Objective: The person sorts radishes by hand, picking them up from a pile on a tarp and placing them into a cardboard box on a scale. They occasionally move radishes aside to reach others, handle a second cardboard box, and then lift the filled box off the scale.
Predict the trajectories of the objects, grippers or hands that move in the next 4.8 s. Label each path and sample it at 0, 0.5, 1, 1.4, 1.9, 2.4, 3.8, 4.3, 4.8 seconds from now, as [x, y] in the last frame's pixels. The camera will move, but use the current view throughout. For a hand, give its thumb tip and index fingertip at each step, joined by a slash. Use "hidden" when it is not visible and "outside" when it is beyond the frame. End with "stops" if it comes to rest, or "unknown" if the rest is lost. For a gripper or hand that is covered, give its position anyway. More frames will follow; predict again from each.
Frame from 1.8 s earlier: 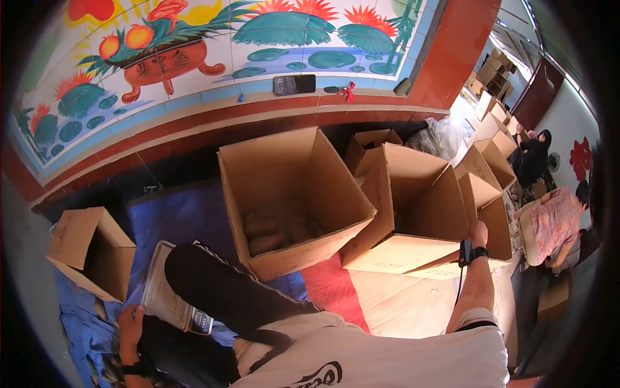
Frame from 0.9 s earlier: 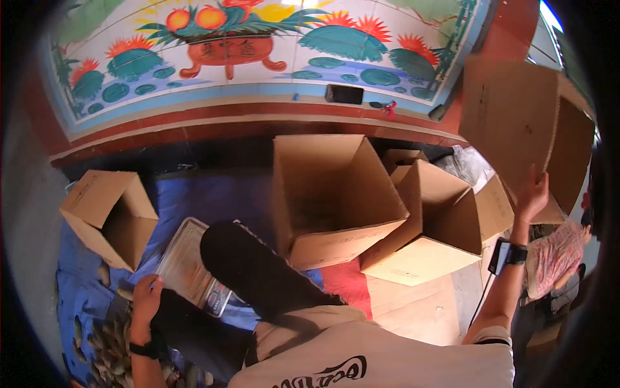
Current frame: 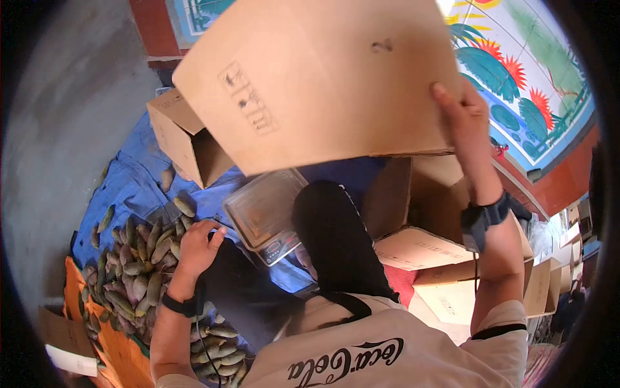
cardboard box marked 2: [320, 82] [275, 107] [260, 122] [244, 148] [252, 155] stops
left hand: [225, 230]/[218, 229] [216, 240]/[206, 239] [218, 240]/[205, 230] [218, 245]/[208, 232] [225, 236]/[213, 222] [228, 234]/[212, 226] [218, 236]/[206, 222] [212, 231]/[201, 220] [217, 231]/[205, 222]
right hand: [439, 87]/[435, 77] [334, 116]/[342, 105] [325, 158]/[330, 147] [306, 165]/[310, 158] [355, 180]/[350, 157] [457, 334]/[466, 345] [474, 285]/[506, 300] [436, 272]/[441, 266] [431, 276]/[431, 276]

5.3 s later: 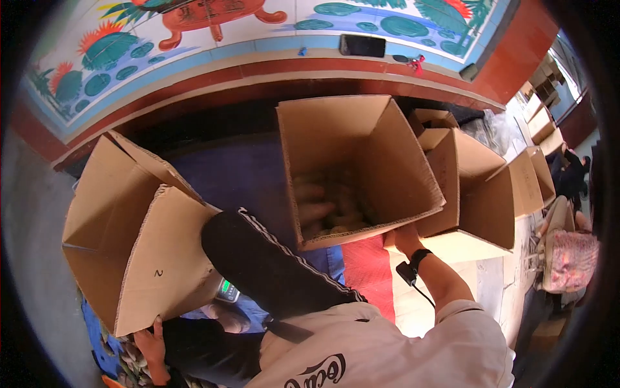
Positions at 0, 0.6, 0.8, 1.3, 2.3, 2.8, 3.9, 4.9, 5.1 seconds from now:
cardboard box with radishes: [356, 173] [356, 173] [356, 173] [356, 173] [356, 173] [356, 173] [353, 168] [392, 180] [401, 179]
empty open cardboard box: [463, 199] [465, 188] [466, 192] [474, 217] [490, 221] stops
right hand: [396, 235]/[394, 224] [400, 237]/[399, 232] [407, 241]/[405, 233] [429, 267]/[433, 264] [339, 259]/[327, 248] [297, 268]/[287, 264] [279, 266]/[271, 259] [401, 256]/[399, 252] [418, 249]/[417, 247]

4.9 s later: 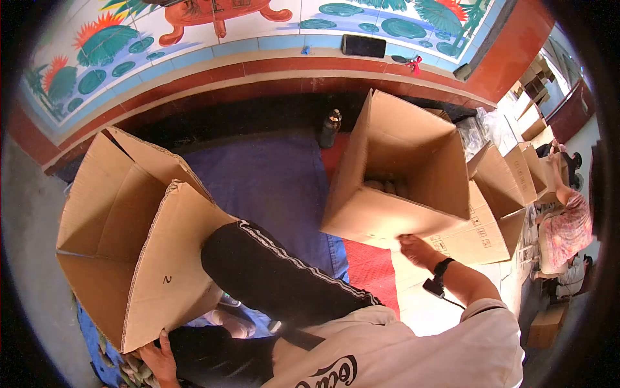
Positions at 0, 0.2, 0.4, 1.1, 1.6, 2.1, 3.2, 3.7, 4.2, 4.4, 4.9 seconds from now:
left hand: [160, 332]/[148, 328] [159, 332]/[149, 328] [160, 332]/[149, 328] [163, 332]/[152, 330] [164, 334]/[153, 335] [170, 327]/[143, 313] [166, 327]/[146, 319] [165, 328]/[152, 325] stops
right hand: [406, 251]/[403, 246] [422, 243]/[420, 241] [407, 249]/[407, 247] [260, 228]/[245, 214] [213, 187]/[209, 154] [219, 203]/[212, 194] [205, 206]/[200, 188] [202, 209]/[196, 188] stops

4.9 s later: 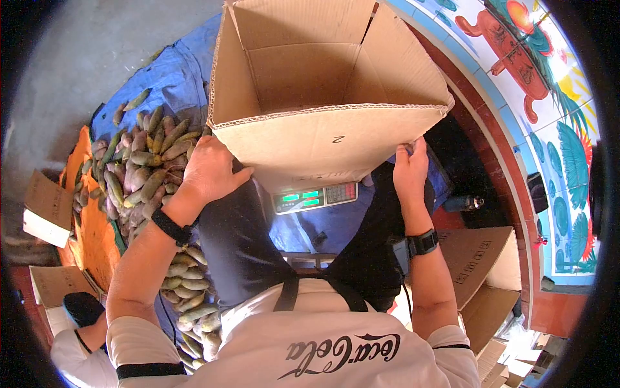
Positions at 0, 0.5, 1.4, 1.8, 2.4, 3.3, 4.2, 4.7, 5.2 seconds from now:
plump green radish: hidden hidden hidden hidden hidden [198, 275] [196, 270] [198, 264] [162, 188]
left hand: [251, 166]/[232, 150] [250, 166]/[227, 151] [244, 172]/[236, 135] [247, 172]/[239, 135] [239, 166]/[235, 148] [199, 281]/[195, 275] [199, 269]/[191, 266] [205, 264]/[198, 263] [166, 212]/[158, 206]
right hand: [401, 147]/[409, 130] [403, 148]/[409, 129] [403, 148]/[413, 127] [403, 148]/[413, 127] [402, 146]/[414, 126] [408, 144]/[421, 126] [415, 147]/[430, 129] [407, 147]/[424, 127] [400, 145]/[417, 125]

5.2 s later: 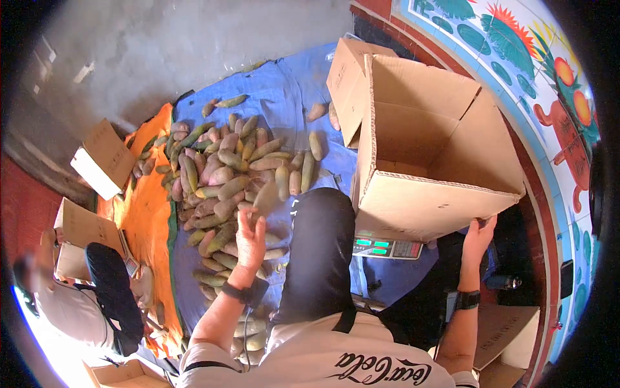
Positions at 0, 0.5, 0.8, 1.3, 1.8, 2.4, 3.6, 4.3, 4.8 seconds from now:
plump green radish: [265, 198] [401, 162] [417, 166] hidden hidden hidden hidden hidden hidden
left hand: [263, 221]/[256, 212] [361, 180]/[367, 161] [396, 171]/[413, 158] [407, 185]/[412, 174] [409, 193]/[412, 171] [288, 193]/[281, 176] [290, 314]/[290, 295] [296, 313]/[286, 305] [296, 292]/[286, 295]

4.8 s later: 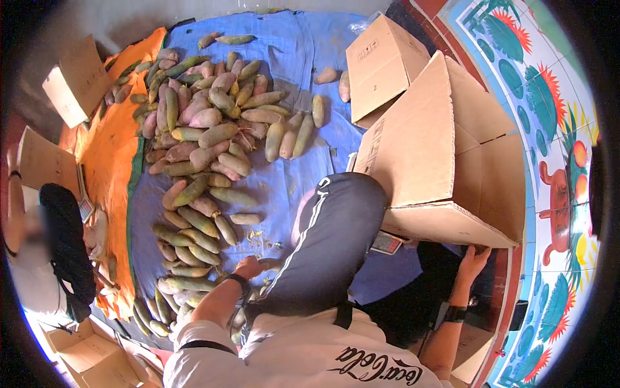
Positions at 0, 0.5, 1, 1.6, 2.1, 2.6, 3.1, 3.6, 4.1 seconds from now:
pale green radish: [266, 264] [264, 191] [462, 171] hidden hidden hidden hidden hidden hidden
left hand: [269, 266]/[255, 267] [256, 206]/[247, 209] [444, 197]/[450, 155] [453, 208]/[464, 182] [380, 185]/[377, 154] [238, 193]/[236, 192] [239, 221]/[235, 215] [252, 192]/[243, 181] [260, 183]/[251, 172]
right hand: [473, 246]/[489, 238] [471, 244]/[485, 236] [470, 244]/[484, 236] [471, 245]/[484, 237] [470, 244]/[481, 236] [470, 245]/[481, 237] [475, 252]/[487, 243] [470, 253]/[478, 250] [454, 287]/[463, 284]

